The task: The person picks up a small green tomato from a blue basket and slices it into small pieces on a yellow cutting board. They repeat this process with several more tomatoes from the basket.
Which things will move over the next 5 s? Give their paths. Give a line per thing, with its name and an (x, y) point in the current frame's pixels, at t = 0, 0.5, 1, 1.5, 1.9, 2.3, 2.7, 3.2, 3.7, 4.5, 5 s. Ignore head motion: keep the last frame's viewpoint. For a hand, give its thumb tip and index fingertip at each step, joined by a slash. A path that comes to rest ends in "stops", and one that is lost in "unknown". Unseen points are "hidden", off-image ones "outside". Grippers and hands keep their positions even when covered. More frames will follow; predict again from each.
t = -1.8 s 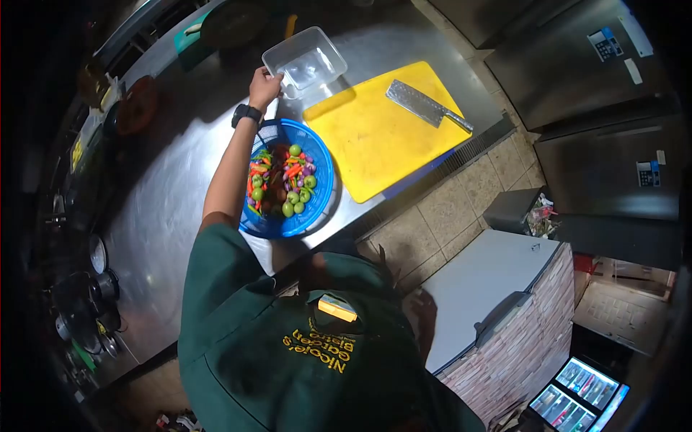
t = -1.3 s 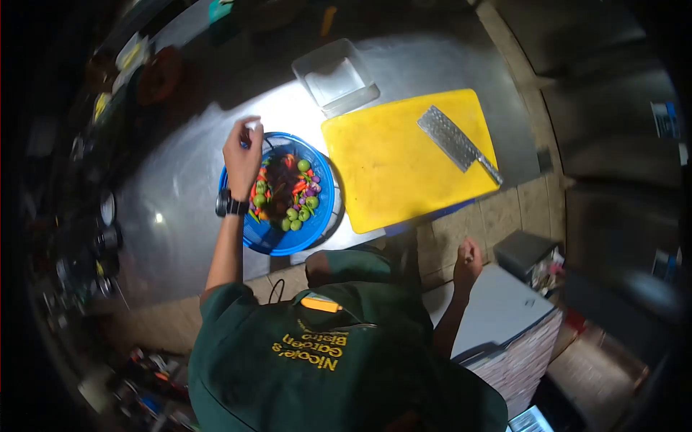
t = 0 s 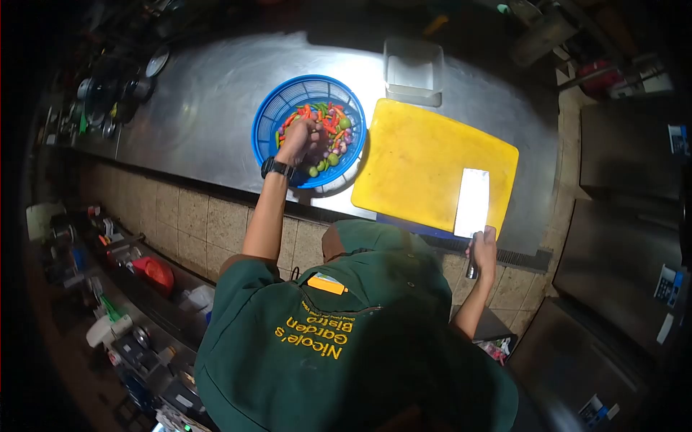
steel cleaver: (472, 208) (478, 208) (474, 202) (476, 202) (476, 203) (476, 203) (474, 205) (473, 204) (474, 205) (471, 208) (450, 188)
handful of chilies and shallots: (314, 127) (431, 167) (425, 163) (425, 163) (425, 163) (428, 167) (416, 169) (403, 146) (403, 168) (408, 175) (325, 110)
left hand: (317, 125)/(318, 119) (429, 170)/(433, 162) (406, 176)/(408, 165) (406, 176)/(409, 168) (409, 179)/(412, 167) (431, 182)/(440, 144) (430, 179)/(424, 175) (409, 125)/(411, 157) (335, 110)/(319, 97) (423, 172)/(406, 175) (337, 106)/(332, 117)
right hand: (478, 231)/(479, 230) (473, 237)/(482, 232) (469, 233)/(476, 224) (471, 231)/(477, 219) (469, 230)/(475, 221) (468, 231)/(479, 222) (466, 230)/(479, 224) (465, 231)/(478, 225) (466, 231)/(475, 224) (459, 232)/(463, 226) (446, 215)/(447, 210)

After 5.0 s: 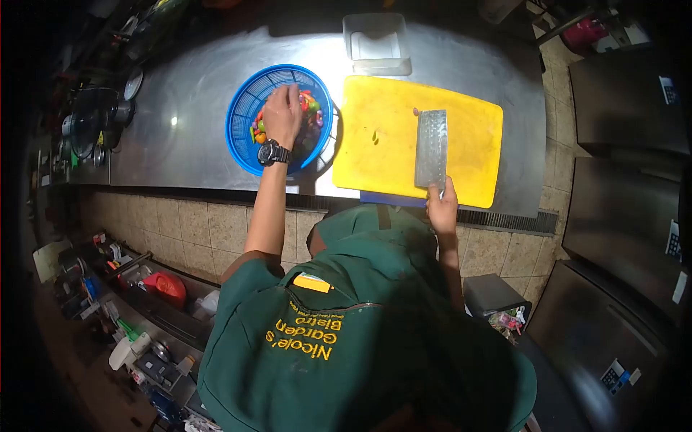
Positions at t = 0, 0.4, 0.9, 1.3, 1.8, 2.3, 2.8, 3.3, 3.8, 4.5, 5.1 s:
steel cleaver: (431, 154) (434, 158) (446, 165) (445, 166) (450, 156) (451, 148) (442, 163) (429, 161) (419, 157) (419, 164) (408, 165)
small purple shallot: (415, 111) (415, 111) (415, 111) (419, 112) (387, 128) hidden hidden hidden hidden hidden hidden
small green tomato: (314, 105) (314, 105) (314, 105) (314, 105) (314, 105) (314, 105) (365, 113) (404, 157) (406, 160) (398, 165) (397, 170)
left hand: (300, 91)/(298, 102) (387, 141)/(388, 124) (374, 140)/(386, 133) (417, 121)/(423, 115) (382, 136)/(391, 128) (312, 113)/(305, 102) (370, 116)/(360, 104) (407, 161)/(407, 151) (404, 163)/(404, 155) (397, 168)/(394, 162) (396, 175)/(394, 167)
right hand: (432, 184)/(433, 178) (437, 188)/(440, 181) (445, 194)/(448, 188) (445, 195)/(448, 189) (450, 186)/(451, 180) (450, 177)/(454, 170) (439, 191)/(446, 184) (426, 194)/(435, 183) (419, 194)/(426, 183) (424, 200)/(429, 190) (415, 200)/(418, 192)

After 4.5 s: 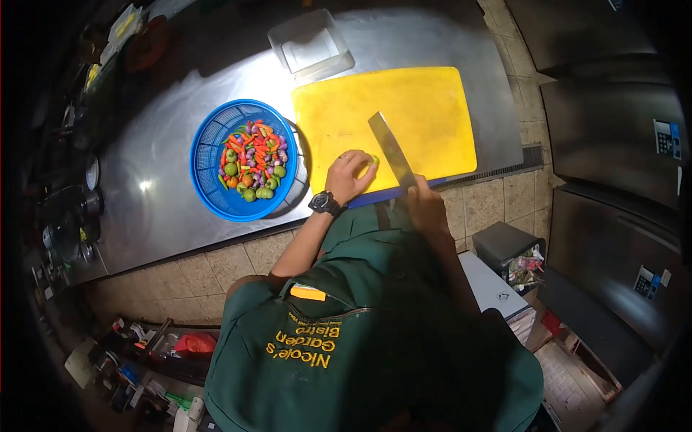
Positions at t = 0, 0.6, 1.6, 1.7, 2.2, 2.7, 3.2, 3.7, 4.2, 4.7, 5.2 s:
steel cleaver: (394, 154) (383, 159) (387, 166) (386, 164) (377, 140) (382, 148) (373, 149) (374, 151) (369, 150) (366, 148) (361, 145)
right hand: (411, 187)/(412, 175) (402, 191)/(402, 181) (407, 200)/(407, 185) (401, 200)/(401, 186) (387, 174)/(389, 165) (401, 180)/(402, 169) (400, 182)/(401, 171) (403, 183)/(402, 168) (401, 180)/(400, 168) (398, 181)/(398, 169) (392, 178)/(392, 166)

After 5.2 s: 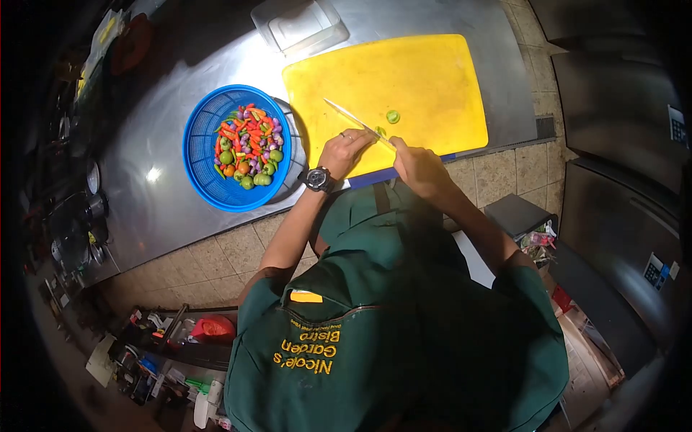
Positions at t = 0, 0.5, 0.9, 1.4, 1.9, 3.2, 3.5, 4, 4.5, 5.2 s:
steel cleaver: (360, 123) (364, 120) (432, 110) (396, 133) (376, 130) (361, 125) (362, 127) (380, 115) (382, 126) (390, 131)
small green tomato: (376, 135) (375, 134) (392, 117) (356, 133) (381, 139) (379, 140) (380, 140) (379, 127) (391, 119) (391, 119)
small green tomato: hidden hidden hidden hidden (275, 156) (275, 156) (275, 156) (275, 156) (315, 147) (375, 137)
left hand: (363, 144)/(372, 138) (365, 141)/(372, 137) (396, 121)/(394, 108) (354, 145)/(353, 139) (379, 148)/(380, 144) (370, 150)/(374, 146) (368, 150)/(375, 145) (375, 137)/(378, 131) (281, 158)/(274, 152) (378, 145)/(375, 136)
right hand: (395, 157)/(395, 144) (394, 157)/(393, 142) (440, 151)/(442, 140) (423, 170)/(422, 155) (408, 164)/(409, 146) (392, 165)/(393, 149) (395, 164)/(393, 147) (402, 155)/(400, 138) (413, 157)/(410, 144) (414, 172)/(417, 157)

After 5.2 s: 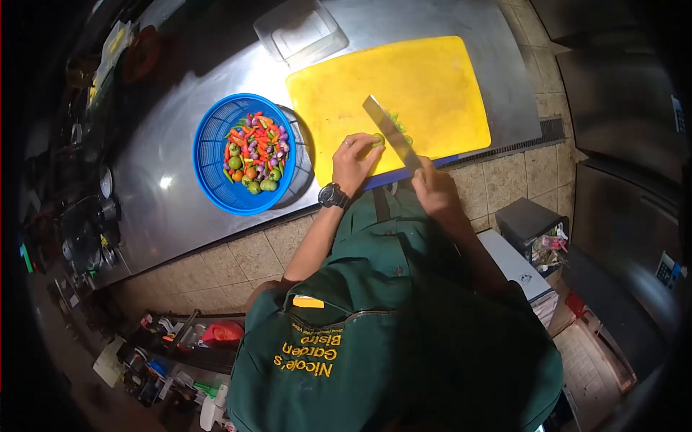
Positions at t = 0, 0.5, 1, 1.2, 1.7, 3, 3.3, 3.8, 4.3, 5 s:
steel cleaver: (391, 134) (380, 132) (369, 111) (381, 117) (384, 131) (363, 143) (366, 146) (365, 142) (360, 139) (359, 137)
left hand: (380, 149)/(377, 140) (376, 145)/(370, 139) (377, 146)/(372, 138) (380, 148)/(376, 139) (378, 155)/(376, 147) (369, 159)/(373, 153) stops
right hand: (416, 174)/(419, 159) (403, 175)/(407, 157) (388, 150)/(389, 134) (400, 154)/(404, 138) (408, 169)/(410, 155) (402, 180)/(404, 170) (401, 181)/(404, 167) (401, 179)/(402, 165) (399, 177)/(400, 163) (394, 175)/(396, 161)

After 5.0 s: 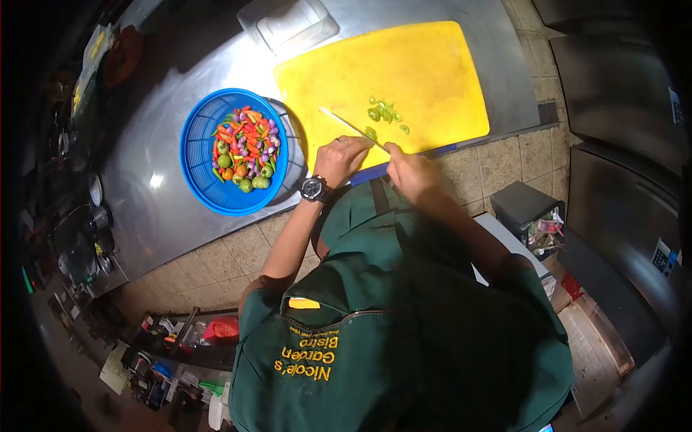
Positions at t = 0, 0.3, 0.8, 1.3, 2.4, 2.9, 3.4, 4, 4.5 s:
steel cleaver: (354, 129) (376, 122) (411, 130) (403, 137) (380, 124) (376, 135) (364, 132) (358, 122) (360, 126)
small green tomato: (370, 135) (382, 121) (374, 110) (371, 103) (378, 134) stops
left hand: (365, 150)/(367, 145) (360, 148)/(360, 144) (368, 116)/(366, 106) (369, 121)/(365, 99) (375, 144)/(372, 135) (378, 147)/(377, 144) (373, 147)/(378, 140) stops
right hand: (391, 166)/(393, 152) (407, 161)/(407, 143) (435, 170)/(436, 159) (429, 175)/(430, 161) (411, 165)/(411, 150) (411, 169)/(415, 155) (405, 169)/(406, 152) (396, 159)/(397, 147) (398, 159)/(397, 147)

